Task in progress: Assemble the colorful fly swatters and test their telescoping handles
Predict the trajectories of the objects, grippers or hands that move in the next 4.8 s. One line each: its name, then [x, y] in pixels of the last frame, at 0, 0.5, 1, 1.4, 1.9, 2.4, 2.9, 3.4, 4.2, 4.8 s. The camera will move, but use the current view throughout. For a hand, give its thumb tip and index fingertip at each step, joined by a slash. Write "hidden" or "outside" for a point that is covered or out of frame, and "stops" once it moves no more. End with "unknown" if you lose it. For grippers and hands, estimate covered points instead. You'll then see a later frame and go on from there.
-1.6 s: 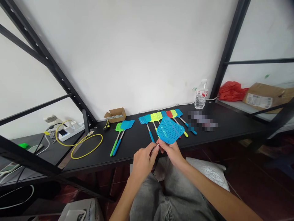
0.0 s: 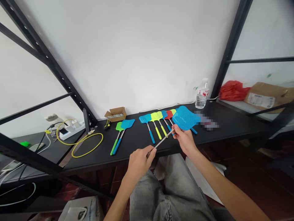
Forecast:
blue telescoping fly swatter: [174, 130] [167, 137] [166, 138] [166, 137] [167, 134] [169, 132] [174, 134] [177, 132] [178, 127] [184, 123]
left hand: [154, 150]/[153, 157] [155, 149]/[155, 148] [154, 148]/[153, 148] [152, 148]/[152, 148] [148, 148]/[148, 146] [145, 147]/[145, 145] [150, 149]/[150, 146] [149, 149]/[149, 146] [146, 147]/[146, 145] [135, 145]/[136, 143]
right hand: [175, 125]/[174, 128] [156, 142]/[154, 145] [156, 141]/[156, 147] [157, 141]/[155, 146] [164, 133]/[162, 135] [172, 127]/[170, 128] [157, 141]/[154, 143] [159, 138]/[156, 141] [169, 129]/[167, 132] [186, 119]/[184, 122]

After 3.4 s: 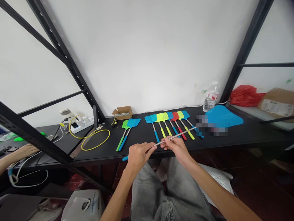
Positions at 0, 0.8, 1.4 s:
blue telescoping fly swatter: [183, 133] [185, 129] [191, 125]
left hand: [155, 148]/[154, 146] [151, 146]/[151, 144] [141, 143]/[141, 141]
right hand: [165, 138]/[162, 141] [175, 130]/[173, 133] [193, 121]/[191, 124]

